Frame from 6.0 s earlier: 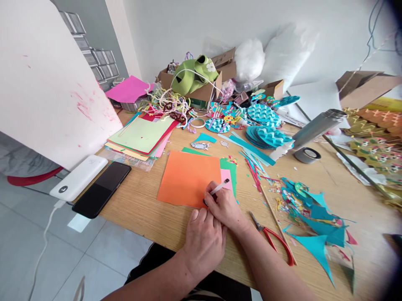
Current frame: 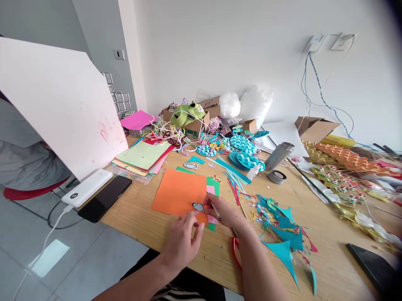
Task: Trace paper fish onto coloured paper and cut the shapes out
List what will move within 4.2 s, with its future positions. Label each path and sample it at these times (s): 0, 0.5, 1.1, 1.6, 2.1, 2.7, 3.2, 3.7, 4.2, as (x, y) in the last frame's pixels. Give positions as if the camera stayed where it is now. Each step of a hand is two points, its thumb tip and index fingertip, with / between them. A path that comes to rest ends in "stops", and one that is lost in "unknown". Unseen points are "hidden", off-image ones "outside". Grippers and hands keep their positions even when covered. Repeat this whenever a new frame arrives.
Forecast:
white pen with black ends: (214, 210) (226, 190) (247, 185) (216, 157) hidden hidden (200, 187) (205, 182) (205, 183)
small paper fish template: (199, 207) (210, 181) (236, 173) (207, 158) (211, 161) (209, 164) stops
left hand: (200, 223)/(200, 215) (193, 175)/(191, 176) (193, 182)/(193, 184) (191, 187)/(194, 187) (192, 189)/(196, 190) (191, 188)/(193, 187) (179, 188)/(179, 182) stops
right hand: (207, 210)/(205, 206) (213, 186)/(218, 185) (236, 178)/(243, 178) (212, 160)/(215, 157) (216, 162)/(218, 159) (213, 167)/(215, 163) (198, 192)/(207, 185) (205, 186)/(209, 185) (205, 190)/(209, 186)

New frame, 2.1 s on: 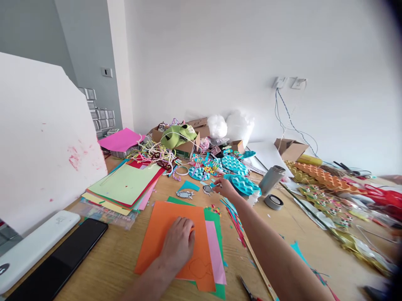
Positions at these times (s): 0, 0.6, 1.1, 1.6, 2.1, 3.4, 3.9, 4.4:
orange paper sheet: (178, 242) (178, 242) (178, 242) (178, 241) (179, 241) (186, 207) (189, 207) (213, 188)
white pen with black ends: hidden hidden (205, 238) (210, 230) (211, 233) (244, 241) (242, 263) (242, 263)
red-handled scissors: (251, 293) (251, 293) (251, 293) (251, 293) (251, 293) (251, 293) outside hidden
left hand: (190, 230)/(194, 232) (188, 229)/(191, 227) (172, 229)/(172, 219) (174, 230)/(173, 223) (173, 230)/(173, 223) (177, 207)/(177, 199) (178, 207)/(176, 197) (193, 182)/(196, 172)
right hand: (213, 189)/(215, 186) (210, 196)/(212, 192) (197, 232)/(206, 221) (204, 224)/(209, 221) (205, 230)/(210, 223) (238, 242)/(226, 238) outside unknown

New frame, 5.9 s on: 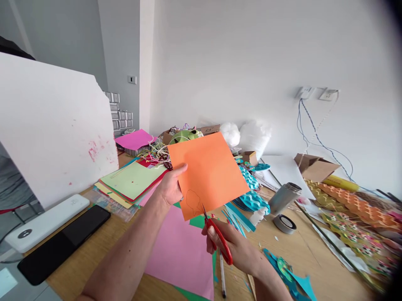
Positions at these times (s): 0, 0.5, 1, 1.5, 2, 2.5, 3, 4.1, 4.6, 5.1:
orange paper sheet: (207, 174) (207, 174) (207, 173) (205, 172) (208, 174) (211, 177) (212, 178) (216, 182) stops
red-handled scissors: (216, 235) (218, 235) (218, 235) (217, 231) (217, 231) (217, 230) (218, 229) (221, 227) stops
left hand: (189, 165)/(197, 162) (188, 166)/(197, 162) (188, 165)/(196, 161) (187, 164)/(194, 159) (189, 166)/(196, 162) (190, 167)/(198, 164) (192, 169)/(201, 165) (197, 172)/(207, 167) stops
right hand: (206, 226)/(205, 241) (207, 226)/(206, 241) (207, 225)/(207, 242) (204, 226)/(209, 239) (205, 224)/(209, 239) (204, 223)/(212, 238) (204, 222)/(212, 236) (205, 224)/(216, 239) (209, 220)/(220, 241) (208, 222)/(219, 239)

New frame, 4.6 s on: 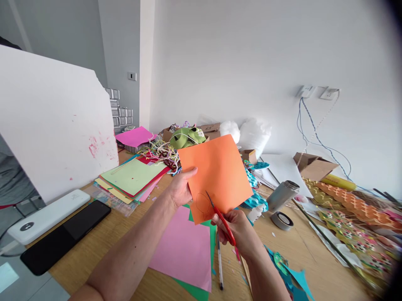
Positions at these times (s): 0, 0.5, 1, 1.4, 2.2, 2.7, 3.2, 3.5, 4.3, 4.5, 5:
orange paper sheet: (215, 177) (217, 177) (218, 178) (220, 182) (194, 165) (200, 168) (207, 174) (208, 174) (209, 175) (210, 176) (212, 179)
red-handled scissors: (222, 220) (222, 220) (223, 221) (228, 223) (236, 212) (213, 219) (219, 215) (220, 214) stops
left hand: (198, 169)/(206, 163) (199, 169)/(206, 163) (200, 170)/(207, 165) (197, 172)/(203, 170) (184, 162)/(190, 155) (189, 164)/(194, 156) (196, 170)/(207, 165) (197, 171)/(209, 167) (199, 171)/(208, 168) (200, 172)/(212, 171) (201, 175)/(216, 176)
right hand: (208, 215)/(219, 235) (207, 217)/(218, 234) (208, 219)/(223, 232) (213, 222)/(228, 235) (235, 197)/(221, 207) (208, 203)/(202, 221) (214, 200)/(206, 215) (215, 200)/(206, 213) (214, 199)/(208, 213) stops

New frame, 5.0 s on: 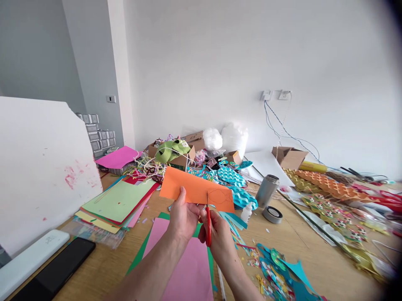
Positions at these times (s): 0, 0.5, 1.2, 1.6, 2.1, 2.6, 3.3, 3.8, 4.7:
orange paper sheet: (196, 189) (197, 190) (196, 191) (183, 184) (172, 176) (160, 172) (151, 171) (147, 169) (141, 164)
red-handled scissors: (209, 222) (209, 220) (209, 221) (215, 225) (235, 217) (229, 209) outside (249, 297) (196, 191)
small orange paper piece: hidden hidden hidden outside outside outside outside outside (183, 198)
left hand: (185, 187)/(199, 185) (187, 188)/(200, 188) (186, 189)/(200, 188) (176, 183)/(181, 175) (167, 175)/(174, 170) (159, 171)/(162, 165) (148, 170)/(152, 163) (143, 170)/(147, 162) (138, 165)/(135, 155)
right hand: (201, 208)/(199, 224) (203, 208)/(202, 226) (202, 206)/(200, 224) (207, 209)/(204, 227) (225, 215)/(232, 217) (227, 214)/(229, 212) outside/(243, 296) outside (191, 197)/(195, 196)

